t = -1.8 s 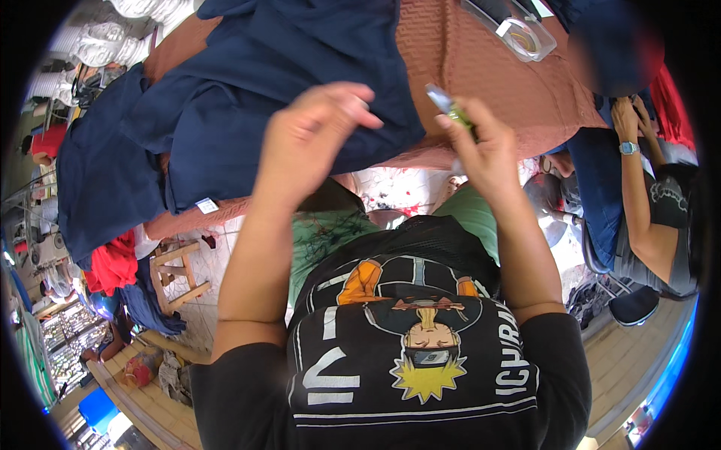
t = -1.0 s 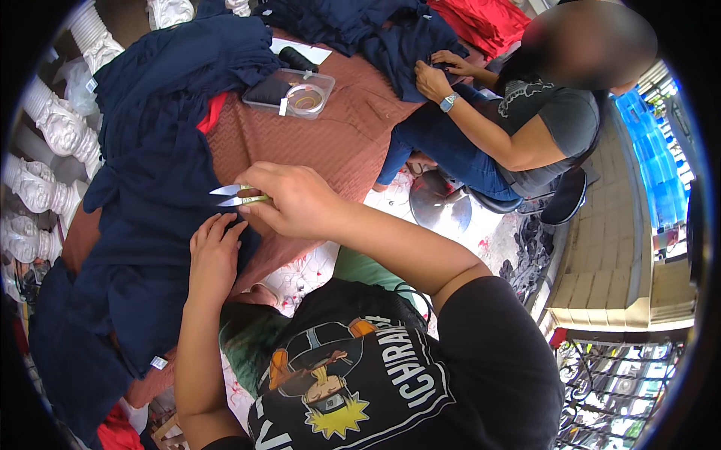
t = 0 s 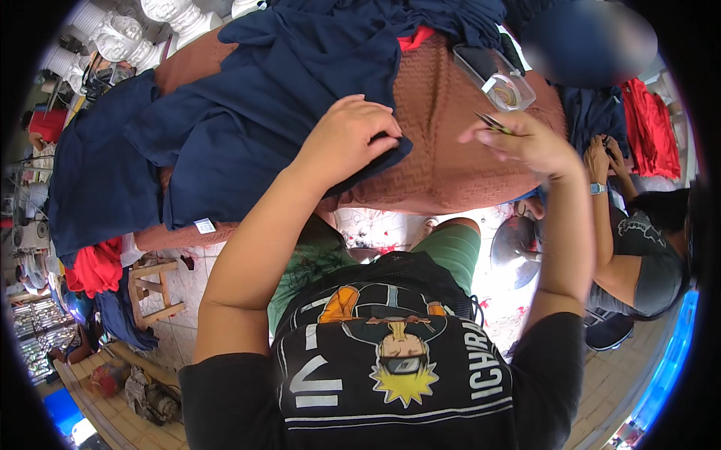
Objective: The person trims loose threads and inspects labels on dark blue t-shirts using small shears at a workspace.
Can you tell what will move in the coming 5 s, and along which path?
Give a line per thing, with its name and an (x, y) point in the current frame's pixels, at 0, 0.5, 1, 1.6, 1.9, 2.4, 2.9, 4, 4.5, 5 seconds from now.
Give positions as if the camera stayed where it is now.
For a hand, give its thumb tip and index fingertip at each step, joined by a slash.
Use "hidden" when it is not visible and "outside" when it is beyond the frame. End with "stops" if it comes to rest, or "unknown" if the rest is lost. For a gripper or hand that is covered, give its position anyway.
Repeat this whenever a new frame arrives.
yellow-green thread snips: (498, 126) (442, 132) (450, 151) (444, 176) (445, 167) (433, 175) (456, 152) (591, 113) (566, 123) (536, 133)
navy t-shirt with logo patch: (265, 118) (276, 122) (282, 129) (280, 134) (282, 133) (283, 135) (268, 127) (306, 60) (340, 114) (340, 114)
left hand: (395, 143)/(393, 135) (388, 167)/(389, 155) (398, 168)/(395, 145) (396, 186)/(399, 158) (392, 178)/(395, 153) (397, 184)/(399, 164) (400, 102)/(383, 73) (236, 186)/(217, 135) unknown
right hand: (474, 138)/(471, 150) (414, 129)/(413, 142) (423, 148)/(413, 152) (413, 169)/(417, 157) (429, 179)/(436, 157) (426, 183)/(429, 163) (443, 158)/(450, 139) (574, 101)/(568, 107) (537, 109)/(529, 101) (511, 137)/(508, 130)

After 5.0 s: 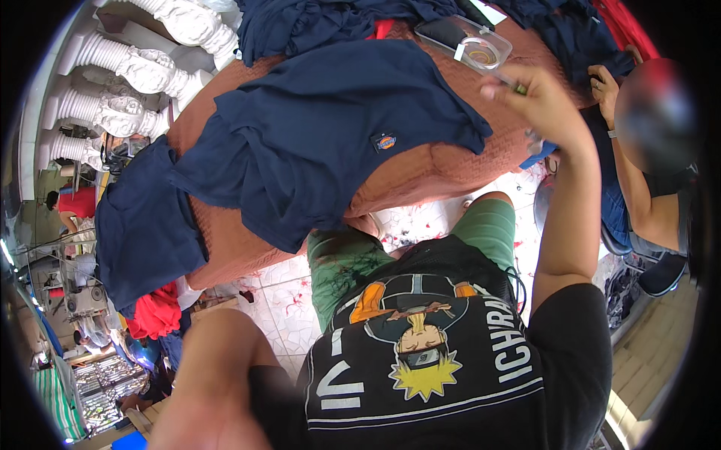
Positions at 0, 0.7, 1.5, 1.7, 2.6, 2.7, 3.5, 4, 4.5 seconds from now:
yellow-green thread snips: (515, 84) (499, 145) (484, 150) (486, 140) (483, 153) (483, 153) (473, 147) (473, 147) (520, 131)
navy t-shirt with logo patch: (321, 129) (342, 119) (343, 122) (326, 133) (347, 115) (346, 114) (340, 114) (336, 120) (336, 120)
right hand: (491, 96)/(489, 91) (486, 155)/(486, 139) (478, 163)/(479, 147) (487, 151)/(484, 137) (472, 157)/(474, 144) (472, 157)/(474, 144) (467, 147)/(467, 141) (467, 147)/(468, 138) (505, 134)/(509, 120)

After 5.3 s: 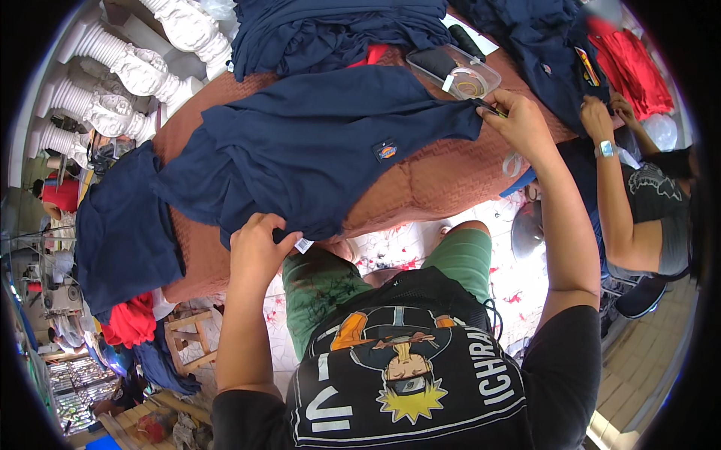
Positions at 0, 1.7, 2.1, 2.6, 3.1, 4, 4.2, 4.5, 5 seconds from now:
yellow-green thread snips: (495, 109) (394, 189) (414, 196) (395, 206) (401, 206) (403, 203) (397, 204) (399, 201) (390, 196)
navy t-shirt with logo patch: (310, 146) (300, 159) (301, 168) (302, 167) (303, 158) stops
left hand: (295, 234)/(278, 224) (376, 205)/(374, 194) (369, 198)/(370, 198) (371, 200)/(371, 200) (365, 199)/(366, 201) (362, 220)/(364, 202) (365, 212)/(369, 203) (362, 201)/(363, 201) (367, 201)/(363, 191)
right hand: (483, 113)/(487, 105) (376, 195)/(380, 183) (400, 205)/(401, 189) (390, 212)/(391, 201) (392, 212)/(394, 201) (388, 212)/(384, 196) (385, 211)/(381, 198) (384, 206)/(382, 197) (370, 205)/(377, 197)

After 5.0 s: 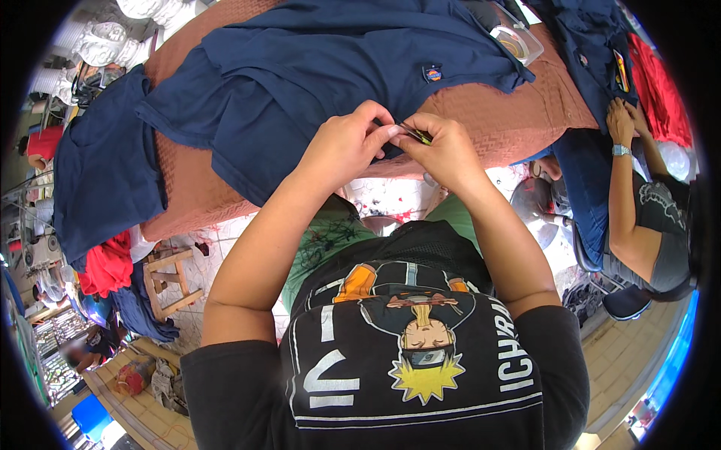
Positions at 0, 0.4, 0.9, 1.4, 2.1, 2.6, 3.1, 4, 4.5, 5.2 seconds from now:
yellow-green thread snips: (417, 134) (424, 134) (423, 142) (419, 141) (443, 126) (413, 147) (412, 147) (410, 152) (413, 142) (406, 141)
left hand: (391, 135)/(386, 124) (391, 137)/(390, 132) (389, 129)/(389, 133) (390, 128)/(388, 132) (318, 214)/(325, 197) (355, 155)/(358, 139) (341, 194)/(321, 191) (361, 151)/(361, 149) (341, 176)/(317, 187) (360, 176)/(367, 150)
right hand: (393, 140)/(401, 133) (407, 138)/(411, 122) (414, 153)/(411, 137) (411, 150)/(409, 137) (431, 138)/(430, 118) (400, 152)/(399, 142) (399, 154)/(397, 140) (394, 158)/(392, 149) (406, 148)/(405, 132) (388, 146)/(387, 133)

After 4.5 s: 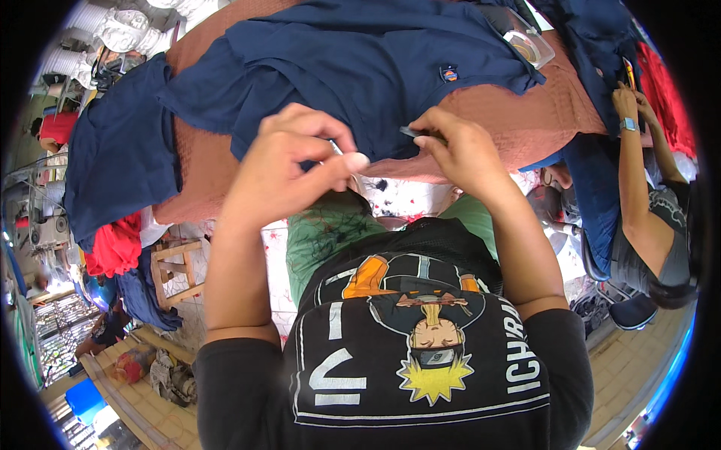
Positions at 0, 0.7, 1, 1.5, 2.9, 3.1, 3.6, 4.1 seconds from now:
yellow-green thread snips: (426, 135) (419, 135) (419, 135) (426, 129) (400, 136) (398, 135) (401, 124) (435, 121)
navy t-shirt with logo patch: (338, 77) (338, 77) (338, 77) (338, 77) (325, 75) (321, 74) (313, 75) (332, 83)
left hand: (356, 159)/(333, 170) (373, 168)/(381, 142) (380, 159)/(386, 143) (381, 133)/(380, 134) (375, 160)/(375, 153) (375, 156)/(374, 151) (376, 119)/(370, 115) (392, 136)/(387, 128)
right hand: (419, 141)/(418, 126) (402, 139)/(401, 128) (403, 138)/(401, 127) (409, 133)/(409, 121) (392, 139)/(391, 128) (392, 140)/(391, 131) (378, 131)/(381, 128) (410, 96)/(408, 109)

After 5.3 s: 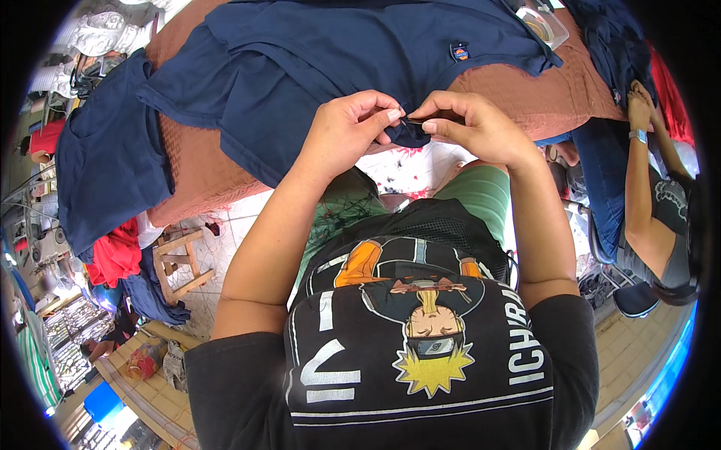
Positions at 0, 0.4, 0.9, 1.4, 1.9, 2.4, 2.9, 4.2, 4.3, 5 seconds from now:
yellow-green thread snips: (434, 119) (440, 112) (451, 111) (490, 62) (463, 95) (475, 108) (468, 114) (466, 114) (467, 114) (588, 11)
navy t-shirt with logo patch: (332, 65) (327, 66) (327, 66) (324, 46) (335, 54) (337, 56) (332, 58) (336, 55) (336, 55) (320, 38)
left hand: (397, 111)/(399, 111) (374, 158)/(370, 155) (413, 167)/(408, 131) (379, 88)/(391, 69) (401, 106)/(405, 102) (407, 120)/(408, 111) (406, 115)/(409, 107) (418, 134)/(420, 115) (418, 134)/(421, 116) (263, 16)/outside
right hand: (424, 128)/(414, 121) (432, 124)/(421, 113) (444, 116)/(425, 94) (441, 67)/(443, 67) (426, 92)/(433, 81) (438, 102)/(441, 94) (463, 126)/(457, 98) (455, 125)/(450, 110) (456, 125)/(452, 108) outside

